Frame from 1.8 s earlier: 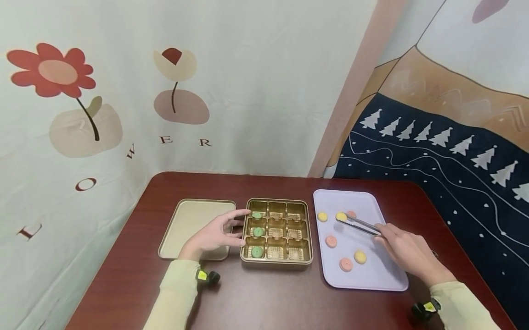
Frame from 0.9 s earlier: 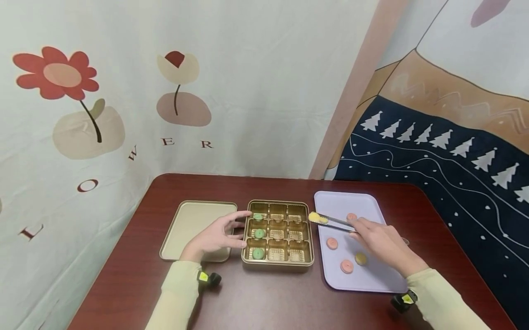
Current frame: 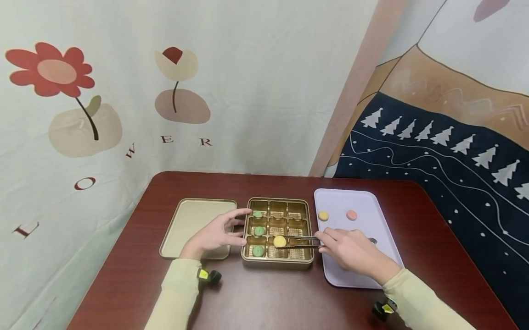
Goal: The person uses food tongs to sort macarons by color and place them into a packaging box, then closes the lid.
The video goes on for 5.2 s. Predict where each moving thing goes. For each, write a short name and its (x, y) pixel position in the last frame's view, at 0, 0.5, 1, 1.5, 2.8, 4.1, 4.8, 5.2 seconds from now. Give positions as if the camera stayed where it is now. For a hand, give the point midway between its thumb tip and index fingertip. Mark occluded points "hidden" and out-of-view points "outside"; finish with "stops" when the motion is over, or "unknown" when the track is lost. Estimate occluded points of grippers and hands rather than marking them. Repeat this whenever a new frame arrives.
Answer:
metal food tongs: (309, 242) (309, 243) (311, 242) (322, 237) (350, 219) (349, 223) (349, 224) (351, 218)
yellow macaron: (279, 241) (279, 253) stops
right hand: (309, 243) (310, 244) (311, 243) (322, 240) (348, 224) stops

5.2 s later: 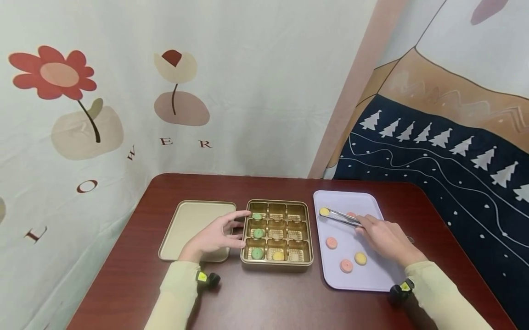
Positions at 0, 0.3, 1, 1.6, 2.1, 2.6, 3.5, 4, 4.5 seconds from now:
metal food tongs: (350, 220) (352, 213) (344, 211) (318, 218) (308, 225) (308, 226) (314, 225) (337, 226) (359, 234)
yellow macaron: (324, 211) (324, 203) (316, 201) (290, 213) (279, 221) (278, 226) (274, 233) stops
right hand: (350, 226) (351, 220) (343, 218) (318, 222) (307, 227) (307, 228) (315, 228) (336, 230) (359, 240)

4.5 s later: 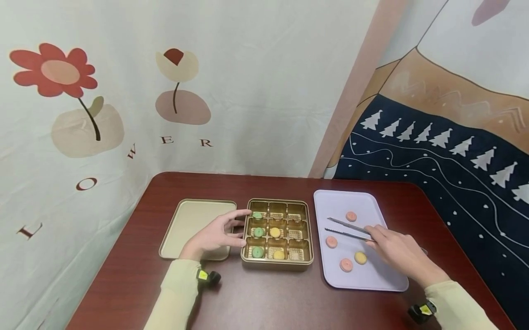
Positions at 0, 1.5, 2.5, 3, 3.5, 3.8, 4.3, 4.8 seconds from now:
metal food tongs: (360, 234) (389, 265) (389, 265) (389, 251) (388, 229) (377, 224) (346, 214) (314, 209)
yellow macaron: (360, 258) (360, 257) (359, 255) (360, 239) (360, 217) (349, 212) (318, 208) (286, 204)
right hand: (359, 239) (390, 271) (390, 272) (393, 259) (391, 238) (379, 230) (346, 220) (314, 213)

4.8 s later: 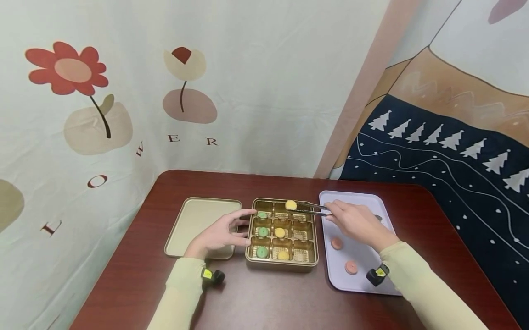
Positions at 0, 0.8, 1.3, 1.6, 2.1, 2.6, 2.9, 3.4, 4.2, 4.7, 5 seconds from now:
metal food tongs: (319, 210) (310, 210) (319, 210) (328, 212) (349, 215) (369, 221) (378, 224) (382, 227) stops
yellow macaron: (291, 204) (283, 215) stops
right hand: (319, 214) (310, 213) (318, 214) (326, 215) (348, 221) (369, 227) (378, 230) (383, 234) stops

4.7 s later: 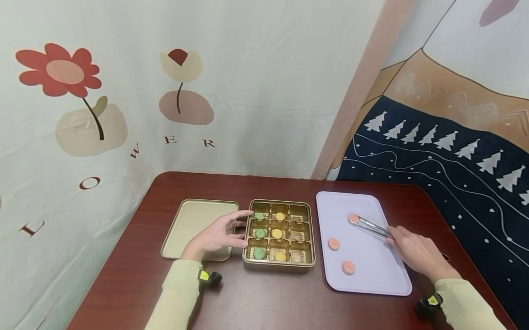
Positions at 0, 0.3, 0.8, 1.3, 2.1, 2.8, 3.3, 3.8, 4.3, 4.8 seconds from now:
metal food tongs: (381, 230) (381, 231) (379, 224) (373, 217) (340, 234) (328, 250) (328, 251) (337, 248) (360, 242) (369, 245)
pink macaron: (354, 219) (354, 219) (351, 211) (346, 204) (311, 224) (299, 250) (296, 254) stops
right hand: (382, 237) (382, 237) (379, 231) (373, 224) (342, 239) (332, 253) (331, 254) (339, 252) (361, 248) (369, 252)

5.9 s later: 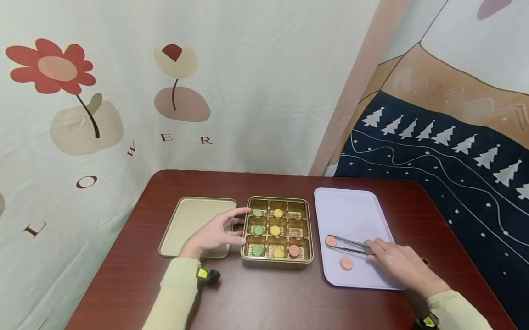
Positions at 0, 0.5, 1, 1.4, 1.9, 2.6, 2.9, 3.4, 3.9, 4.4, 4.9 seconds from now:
metal food tongs: (360, 247) (359, 248) (359, 246) (363, 231) (360, 225) (330, 227) (328, 229) (328, 229) (336, 229) (355, 235) (371, 242)
pink macaron: (331, 241) (331, 241) (330, 238) (334, 220) (330, 216) (300, 221) (296, 229) stops
right hand: (360, 253) (360, 254) (359, 252) (363, 239) (359, 232) (329, 231) (330, 233) (331, 233) (338, 233) (357, 241) (373, 248)

